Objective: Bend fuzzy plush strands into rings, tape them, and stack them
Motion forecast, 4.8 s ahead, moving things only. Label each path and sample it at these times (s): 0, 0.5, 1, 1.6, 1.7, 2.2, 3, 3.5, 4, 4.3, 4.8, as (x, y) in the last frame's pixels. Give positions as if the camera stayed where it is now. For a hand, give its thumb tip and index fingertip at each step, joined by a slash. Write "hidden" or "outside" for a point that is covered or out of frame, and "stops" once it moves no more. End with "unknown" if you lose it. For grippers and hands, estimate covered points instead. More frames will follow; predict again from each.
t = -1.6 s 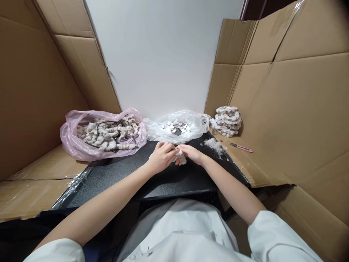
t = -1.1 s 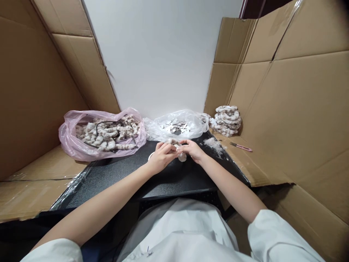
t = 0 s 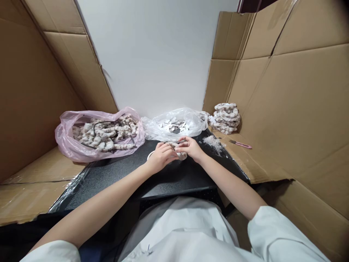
left hand: (178, 158)/(176, 158) (176, 151)/(171, 153) (173, 151)/(172, 152) (172, 155)/(170, 158) (171, 154)/(169, 158) (173, 150)/(169, 157) (176, 155)/(180, 150) (177, 158)/(182, 152) (177, 158)/(173, 158) (177, 155)/(172, 156) (177, 155)/(172, 156)
right hand: (175, 151)/(178, 143) (176, 150)/(179, 142) (174, 152)/(178, 145) (175, 153)/(178, 149) (175, 154)/(178, 149) (180, 151)/(178, 145) (177, 147)/(176, 149) (179, 153)/(178, 148) (176, 153)/(180, 144) stops

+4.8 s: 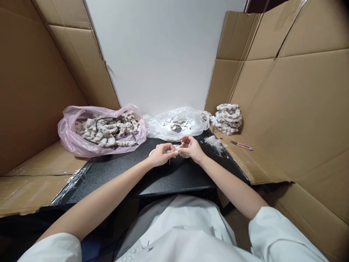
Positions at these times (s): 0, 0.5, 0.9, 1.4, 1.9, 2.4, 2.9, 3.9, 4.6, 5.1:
left hand: (178, 153)/(173, 154) (179, 153)/(174, 154) (178, 153)/(172, 153) (179, 151)/(174, 149) (179, 150)/(178, 152) (177, 151)/(177, 151) (175, 153)/(175, 152) (171, 146)/(171, 147) (168, 138)/(166, 148) (169, 141)/(171, 148)
right hand: (177, 150)/(182, 140) (178, 148)/(184, 140) (177, 148)/(184, 140) (177, 149)/(184, 141) (177, 149)/(181, 143) (181, 143)/(183, 140) (175, 153)/(178, 156) (180, 141)/(179, 153) (183, 134)/(185, 147) (180, 140)/(183, 149)

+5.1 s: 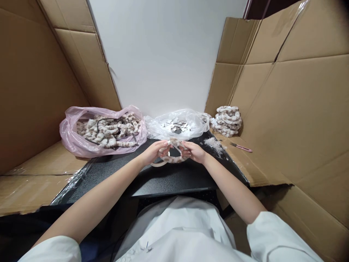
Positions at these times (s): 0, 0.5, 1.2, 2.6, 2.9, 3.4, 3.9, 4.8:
fuzzy white and brown plush ring: (174, 151) (175, 152) (175, 152) (212, 138) (212, 139) (222, 121) (213, 124) (233, 86)
left hand: (169, 143)/(171, 149) (171, 145)/(167, 151) (168, 141)/(162, 151) (169, 147)/(171, 146) (171, 148)/(172, 147) (171, 149)/(172, 148) (207, 125)/(203, 119) (190, 122)/(190, 122)
right hand: (180, 142)/(182, 150) (182, 139)/(182, 153) (181, 142)/(187, 150) (211, 131)/(213, 127) (216, 137)/(218, 135) (217, 114)/(217, 117) (209, 113)/(208, 113) (226, 89)/(227, 92)

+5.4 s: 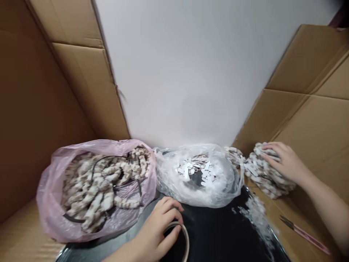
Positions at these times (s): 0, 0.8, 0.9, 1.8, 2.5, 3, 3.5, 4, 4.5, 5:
fuzzy white and brown plush ring: (267, 154) (276, 157) stops
fuzzy white and brown plush strand: (127, 202) (124, 204) (114, 201) (182, 228) (171, 219) (170, 226) (186, 244) (189, 230) (194, 238) (197, 232)
left hand: (176, 225)/(181, 227) (132, 197)/(130, 202) (127, 182)/(125, 189) (132, 140)/(133, 159) (111, 169)/(106, 182) (106, 170)/(97, 184) (150, 197)/(141, 212) (178, 223)/(175, 224) (167, 228)/(158, 232) (162, 220)/(154, 226)
right hand: (262, 155)/(261, 151) (223, 227)/(219, 226) (218, 226)/(214, 225) (198, 240)/(194, 247) (212, 234)/(221, 243) (221, 247)/(233, 261) (222, 234)/(220, 228) (187, 226)/(188, 224) (209, 236)/(213, 243) (223, 230)/(222, 236)

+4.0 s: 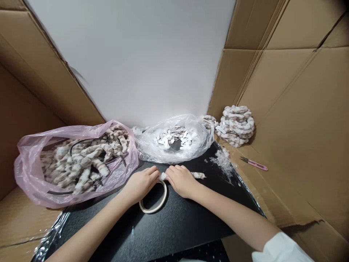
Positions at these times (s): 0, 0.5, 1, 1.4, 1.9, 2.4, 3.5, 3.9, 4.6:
fuzzy white and brown plush strand: (164, 176) (167, 180) (168, 175) (169, 168) (162, 166) (135, 167) (155, 172) (154, 172) (148, 174)
left hand: (159, 177)/(157, 179) (149, 182)/(143, 186) (145, 178)/(139, 184) (145, 176)/(138, 184) (118, 163)/(118, 152) (64, 149)/(56, 152) (155, 165)/(157, 170) (155, 166)/(156, 169) (147, 162)/(148, 163)
right hand: (166, 177)/(168, 177) (183, 179)/(188, 184) (192, 173)/(193, 177) (195, 157)/(193, 159) (212, 152)/(207, 153) (192, 170)/(190, 171) (180, 139)/(178, 137) (181, 139)/(178, 139) (185, 150)/(186, 155)

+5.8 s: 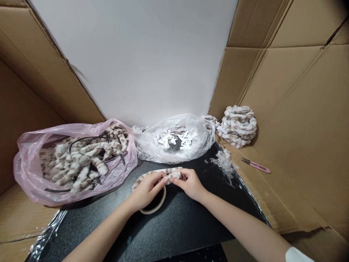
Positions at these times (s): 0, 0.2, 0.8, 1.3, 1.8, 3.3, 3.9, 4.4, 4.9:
fuzzy white and brown plush strand: (143, 178) (144, 178) (145, 179) (145, 180) (145, 180) (143, 179) (174, 163) (173, 150) (138, 179)
small white paper tag: (181, 177) (181, 178) (181, 181) (181, 179) (179, 182) (186, 176) (223, 152) (231, 154) (193, 163)
left hand: (168, 178)/(167, 185) (170, 179)/(169, 186) (171, 179)/(171, 187) (169, 179)/(167, 188) (170, 180)/(167, 190) (169, 182)/(168, 189) (155, 172)/(147, 181) (121, 155)/(115, 166) (72, 150)/(76, 163)
right hand: (170, 180)/(170, 178) (167, 183)/(168, 180) (165, 186)/(166, 181) (168, 183)/(168, 181) (167, 187)/(167, 182) (171, 179)/(173, 179) (214, 146)/(214, 150) (234, 137)/(233, 148) (184, 162)/(185, 160)

